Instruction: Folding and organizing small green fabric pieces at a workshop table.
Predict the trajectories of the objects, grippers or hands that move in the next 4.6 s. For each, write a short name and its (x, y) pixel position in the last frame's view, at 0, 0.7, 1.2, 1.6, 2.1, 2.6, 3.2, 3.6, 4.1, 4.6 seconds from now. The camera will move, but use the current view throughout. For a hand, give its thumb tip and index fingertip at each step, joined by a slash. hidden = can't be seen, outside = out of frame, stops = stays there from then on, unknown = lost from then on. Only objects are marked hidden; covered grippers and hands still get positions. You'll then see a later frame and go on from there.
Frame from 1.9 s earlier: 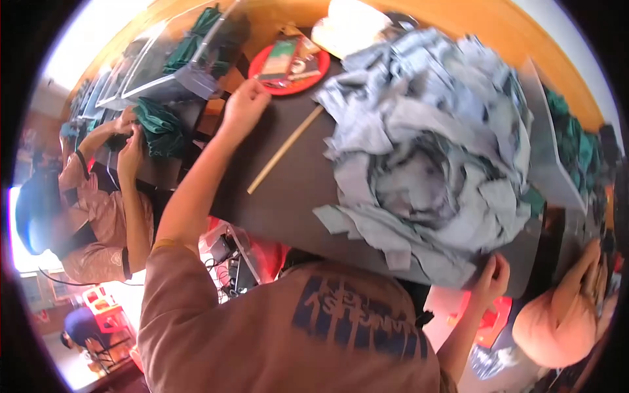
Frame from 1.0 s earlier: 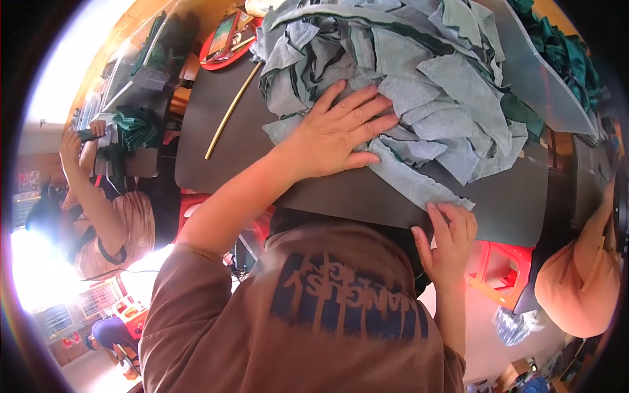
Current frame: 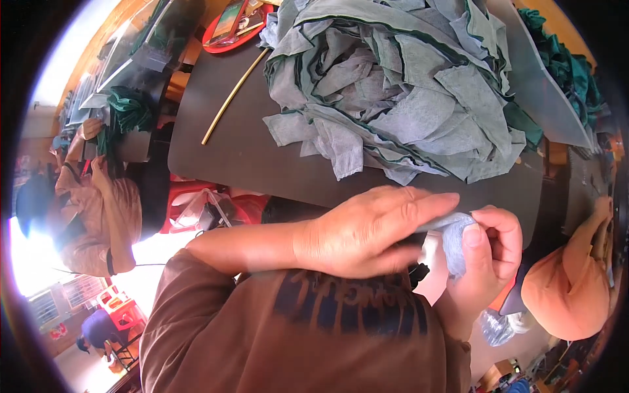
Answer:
grey-and-green fabric strip: (452, 232) (401, 237) (425, 216) (420, 215) (418, 211) (418, 200) (423, 209) (436, 211) (432, 198) (434, 208)
left hand: (418, 258)/(448, 200) (424, 207)/(434, 199) (408, 258)/(419, 230) (409, 217)/(411, 219) (411, 215)/(414, 214) (405, 195)/(410, 193) (406, 232)/(404, 225) (410, 225)/(405, 224) (385, 233)/(412, 224) (384, 283)/(430, 204)
right hand: (472, 232)/(481, 219) (406, 257)/(420, 219) (440, 226)/(440, 221) (440, 226)/(442, 218) (418, 240)/(431, 228) (409, 238)/(420, 238) (421, 238)/(421, 244) (443, 240)/(433, 246) (424, 231)/(430, 238) (421, 234)/(425, 229)

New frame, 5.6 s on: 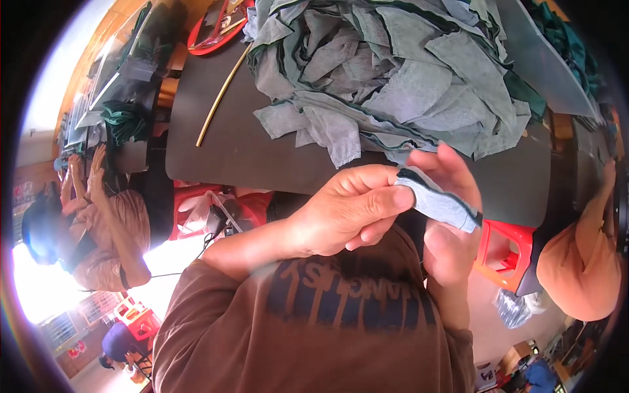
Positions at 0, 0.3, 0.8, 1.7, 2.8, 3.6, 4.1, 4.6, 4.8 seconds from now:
grey-and-green fabric strip: (428, 195) (432, 187) (420, 186) (427, 212) (423, 189) (424, 213) (429, 216) (440, 218) (440, 205)
left hand: (402, 188)/(419, 211) (413, 190)/(424, 195) (419, 196)/(423, 191) (428, 233)/(434, 222) (422, 205)/(433, 195) (415, 244)/(433, 224) (417, 227)/(433, 204) (425, 209)/(428, 195) (427, 197)/(430, 181)
right hand: (431, 227)/(446, 148) (437, 202)/(426, 171) (427, 214)/(439, 178) (447, 211)/(420, 165) (440, 233)/(458, 217) (439, 223)/(433, 190) (442, 224)/(446, 205) (435, 237)/(446, 222) (430, 224)/(448, 210)

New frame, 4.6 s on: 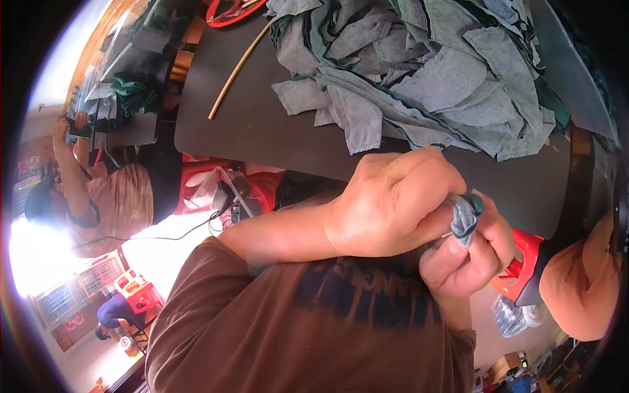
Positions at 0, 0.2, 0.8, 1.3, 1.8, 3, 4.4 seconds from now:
grey-and-green fabric strip: (463, 216) (463, 203) (458, 209) (453, 225) (453, 204) (480, 207) (465, 204)
left hand: (447, 205)/(453, 190) (450, 192)/(456, 175) (425, 223)/(447, 194) (442, 208)/(467, 193) (426, 171)/(428, 176) (408, 218)/(455, 194) (447, 187)/(448, 184)
right hand: (456, 236)/(469, 221) (451, 222)/(472, 209) (453, 214)/(476, 202) (461, 218)/(473, 196) (476, 207)/(468, 203) (543, 267)/(504, 180) (450, 209)/(459, 163)

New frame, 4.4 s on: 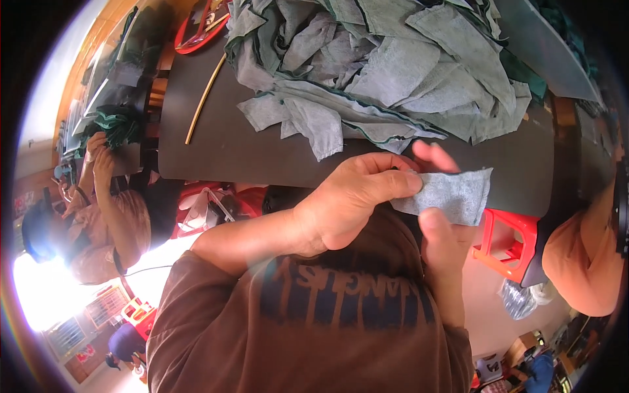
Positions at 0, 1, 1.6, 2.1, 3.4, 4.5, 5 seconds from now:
grey-and-green fabric strip: (437, 195) (449, 199) (423, 209) (438, 196) (454, 214) (390, 196) (365, 179)
left hand: (416, 180)/(418, 177) (415, 229)/(440, 198) (408, 199)/(420, 190) (407, 192)/(422, 188) (433, 220)/(445, 210) (369, 218)/(385, 200) (347, 199)/(372, 177)
right hand: (421, 202)/(426, 154) (430, 215)/(426, 170) (396, 199)/(404, 157) (428, 196)/(415, 159) (432, 201)/(424, 166) (390, 194)/(378, 169) (359, 177)/(351, 153)

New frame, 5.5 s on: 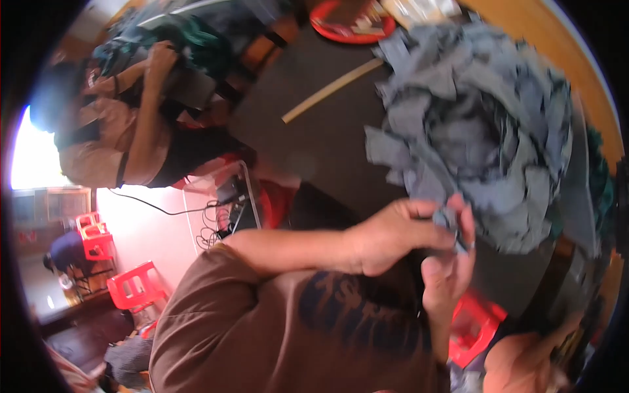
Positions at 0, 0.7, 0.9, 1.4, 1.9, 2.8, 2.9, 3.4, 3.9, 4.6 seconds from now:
grey-and-green fabric strip: (448, 224) (430, 254) (425, 261) (424, 280) (431, 267) (433, 260) (430, 257) (430, 263) (422, 278) (404, 215)
left hand: (444, 240)/(457, 228) (432, 279)/(444, 255) (422, 291)/(432, 269) (415, 296)/(427, 280) (420, 276)/(440, 257) (419, 260)/(435, 246) (417, 260)/(433, 246) (402, 282)/(428, 277) (426, 270)/(431, 261) (400, 210)/(396, 203)
right hand: (432, 257)/(459, 208) (430, 276)/(446, 232) (431, 278)/(444, 250) (431, 281)/(446, 277) (432, 274)/(450, 272) (423, 271)/(443, 251) (424, 270)/(440, 254) (426, 265)/(446, 257) (422, 273)/(436, 262) (461, 278)/(464, 264)

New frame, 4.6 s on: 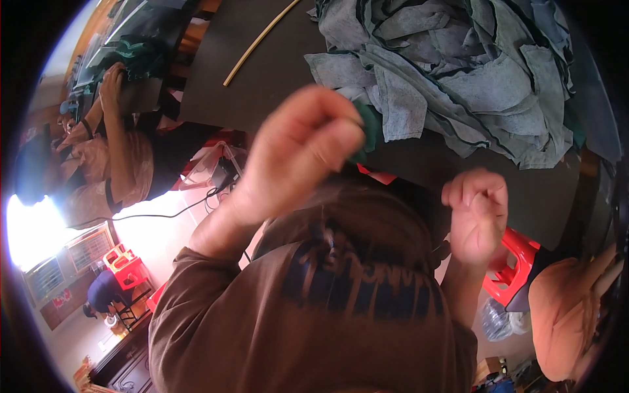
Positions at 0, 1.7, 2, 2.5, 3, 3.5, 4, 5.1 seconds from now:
grey-and-green fabric strip: (364, 133) (418, 248) (422, 227) (434, 219) (426, 175) (386, 174) (395, 175) (249, 47)
left hand: (350, 126)/(352, 121) (395, 268)/(439, 192) (379, 217)/(393, 197) (391, 213)/(402, 192) (376, 200)/(383, 178) (361, 194)/(372, 173) (328, 178)/(348, 138) (264, 53)/(266, 33)
right hand: (477, 208)/(478, 189) (423, 264)/(430, 235) (487, 263)/(498, 251) (493, 250)/(499, 237) (495, 189)/(498, 177) (439, 151)/(439, 142) (460, 196)/(458, 179) (474, 178)/(474, 162)

